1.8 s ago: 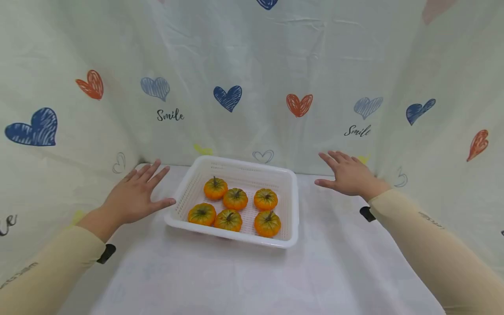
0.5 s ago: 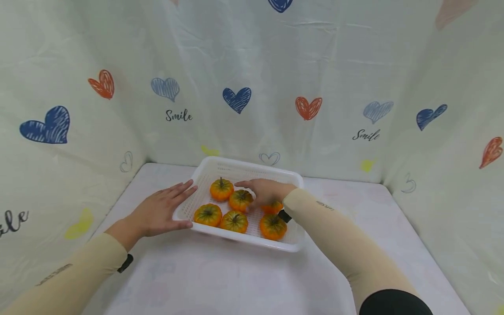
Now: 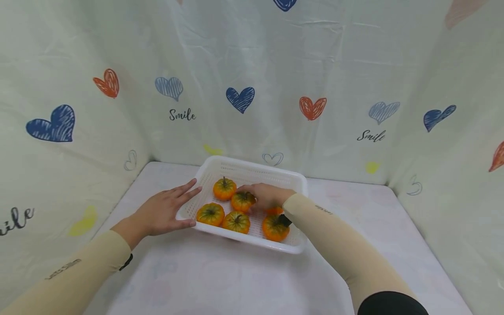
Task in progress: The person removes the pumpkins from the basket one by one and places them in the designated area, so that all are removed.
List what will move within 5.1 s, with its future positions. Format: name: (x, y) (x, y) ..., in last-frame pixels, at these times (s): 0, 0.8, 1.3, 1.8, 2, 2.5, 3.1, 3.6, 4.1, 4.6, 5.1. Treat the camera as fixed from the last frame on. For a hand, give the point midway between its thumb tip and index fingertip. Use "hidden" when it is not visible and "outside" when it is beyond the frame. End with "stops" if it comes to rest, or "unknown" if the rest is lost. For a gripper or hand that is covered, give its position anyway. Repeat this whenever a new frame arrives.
small orange pumpkin: (243, 202) (249, 192) (287, 165) (325, 190) (321, 194) stops
right hand: (238, 203) (244, 194) (284, 165) (322, 187) (317, 191) (316, 192) (317, 191) (319, 193) (336, 174) (258, 161) (225, 183)

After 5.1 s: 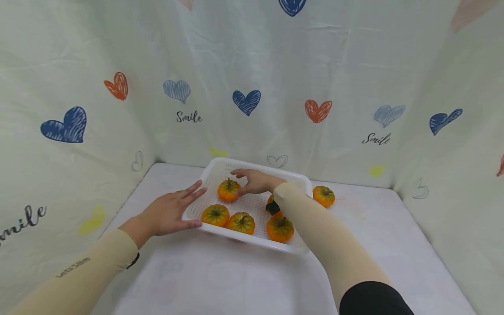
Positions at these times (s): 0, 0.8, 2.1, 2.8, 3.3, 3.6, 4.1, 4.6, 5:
small orange pumpkin: (229, 191) (227, 191) (252, 178) (302, 166) (344, 180) (352, 192) (346, 198) stops
right hand: (230, 184) (223, 191) (248, 178) (300, 165) (344, 180) (352, 193) (346, 198) stops

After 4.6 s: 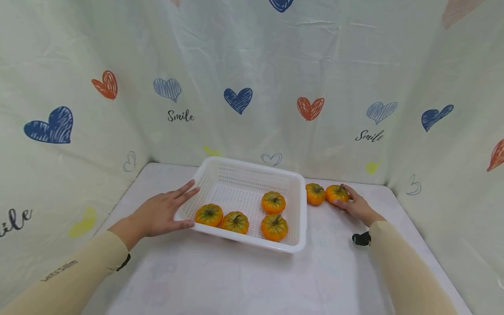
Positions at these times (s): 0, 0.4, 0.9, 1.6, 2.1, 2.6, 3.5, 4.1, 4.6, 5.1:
right hand: (338, 194) (339, 194) (339, 194) (342, 197) (351, 184) (281, 162) (232, 204) (229, 221) stops

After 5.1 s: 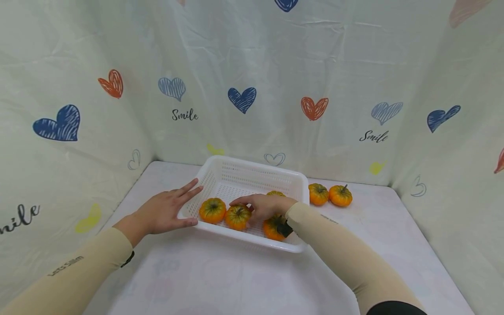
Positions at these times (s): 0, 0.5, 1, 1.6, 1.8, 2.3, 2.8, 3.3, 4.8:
small orange pumpkin: (238, 217) (238, 218) (238, 218) (238, 218) (238, 217) (239, 216) (243, 206) (246, 200) (366, 189)
right hand: (235, 217) (234, 218) (235, 218) (235, 218) (236, 218) (237, 216) (241, 206) (244, 199) (368, 188)

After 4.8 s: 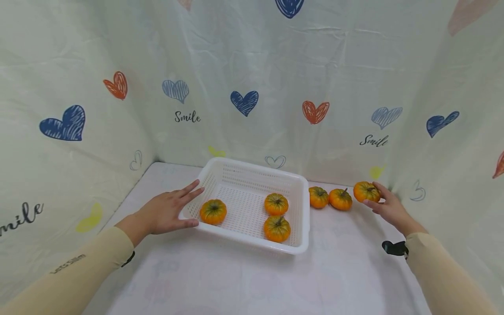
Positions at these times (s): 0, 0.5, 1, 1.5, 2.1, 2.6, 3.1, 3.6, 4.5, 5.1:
small orange pumpkin: (366, 192) (364, 202) stops
right hand: (368, 192) (368, 202) (366, 202) (367, 201) (368, 202) (374, 207) (367, 180) (289, 154) (216, 195) (208, 212)

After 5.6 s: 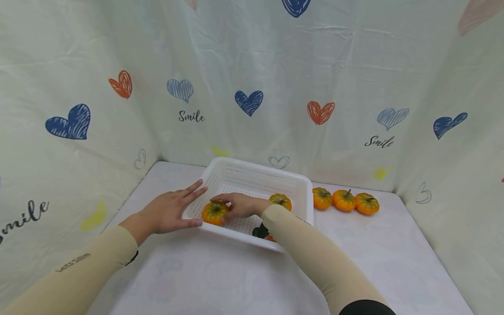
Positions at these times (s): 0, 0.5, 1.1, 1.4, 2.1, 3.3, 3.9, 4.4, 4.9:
small orange pumpkin: (215, 214) (215, 213) (215, 214) (220, 210) (229, 202) (295, 176) (326, 195) (328, 214) (326, 220)
right hand: (212, 213) (211, 213) (211, 213) (216, 209) (224, 201) (296, 174) (328, 192) (330, 214) (327, 220)

